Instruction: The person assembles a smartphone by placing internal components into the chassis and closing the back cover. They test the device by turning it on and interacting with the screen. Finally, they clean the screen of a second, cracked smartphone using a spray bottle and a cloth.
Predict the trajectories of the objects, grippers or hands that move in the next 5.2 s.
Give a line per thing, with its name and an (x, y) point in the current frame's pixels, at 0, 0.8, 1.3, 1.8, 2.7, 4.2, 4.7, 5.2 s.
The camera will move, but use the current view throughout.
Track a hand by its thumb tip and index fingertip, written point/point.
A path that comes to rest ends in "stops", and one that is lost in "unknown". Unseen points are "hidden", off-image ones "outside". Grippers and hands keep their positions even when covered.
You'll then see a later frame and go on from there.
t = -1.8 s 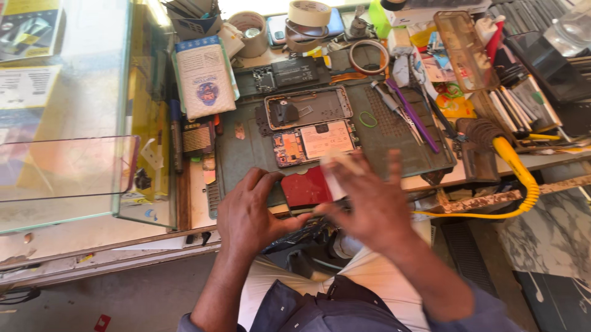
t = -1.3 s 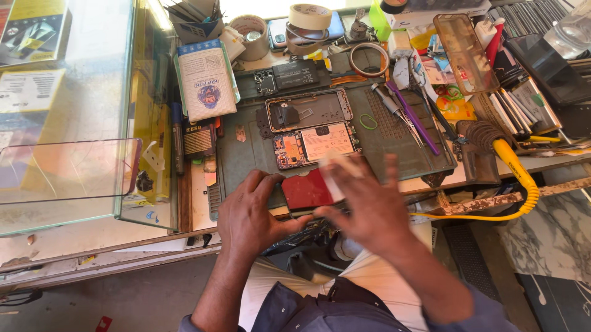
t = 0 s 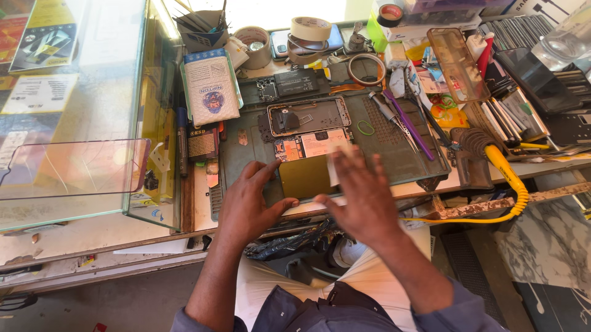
folded white cloth: (338, 163) (304, 169) (294, 171) (306, 180) (364, 160) (297, 173) (358, 157) (310, 179)
right hand: (315, 198)/(336, 148) (289, 215)/(300, 160) (277, 221)/(289, 165) (296, 238)/(300, 185) (347, 197)/(364, 150) (285, 231)/(293, 169) (341, 193)/(359, 148) (305, 241)/(307, 184)

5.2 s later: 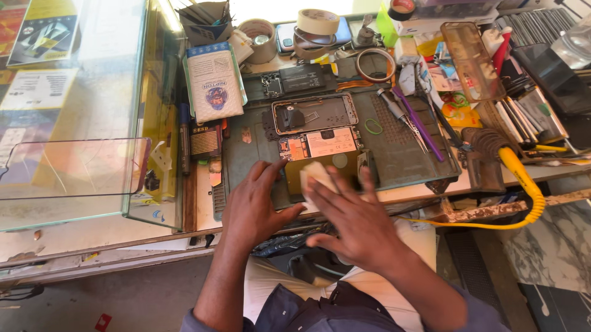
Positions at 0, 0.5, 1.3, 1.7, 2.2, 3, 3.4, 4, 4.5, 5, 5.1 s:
folded white cloth: (316, 181) (306, 170) (373, 185) (295, 185) (298, 183) (380, 177) (358, 159) (306, 184) (383, 184) (340, 165) (319, 169)
left hand: (300, 206)/(283, 158) (302, 213)/(281, 161) (303, 221)/(283, 159) (302, 219)/(282, 159) (303, 215)/(286, 158) (308, 208)/(285, 158) (307, 208)/(286, 160) (301, 216)/(285, 160) (305, 215)/(286, 158) (304, 215)/(285, 160) (300, 212)/(284, 159)
right hand: (309, 243)/(312, 185) (291, 216)/(301, 161) (366, 229)/(371, 179) (292, 249)/(288, 195) (292, 245)/(293, 197) (364, 217)/(376, 169) (338, 199)/(354, 145) (298, 246)/(298, 189) (370, 223)/(378, 177) (322, 204)/(338, 151) (302, 216)/(317, 159)

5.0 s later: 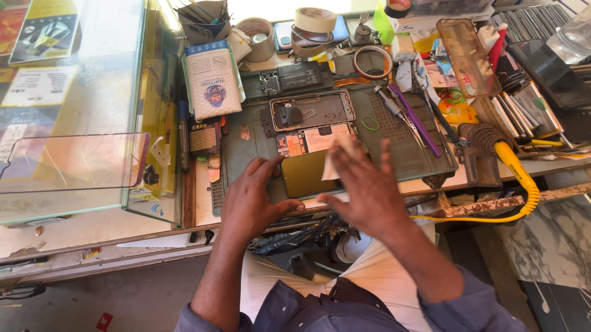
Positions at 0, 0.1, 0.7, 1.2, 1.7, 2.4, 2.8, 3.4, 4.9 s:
folded white cloth: (335, 159) (315, 163) (311, 180) (368, 170) (301, 165) (316, 185) (373, 174) (323, 157) (367, 167)
right hand: (318, 198)/(334, 145) (298, 210)/(313, 153) (303, 238)/(304, 183) (355, 205)/(366, 158) (288, 214)/(296, 157) (310, 236)/(310, 181) (362, 219)/(369, 168) (311, 203)/(320, 148) (352, 207)/(365, 154)

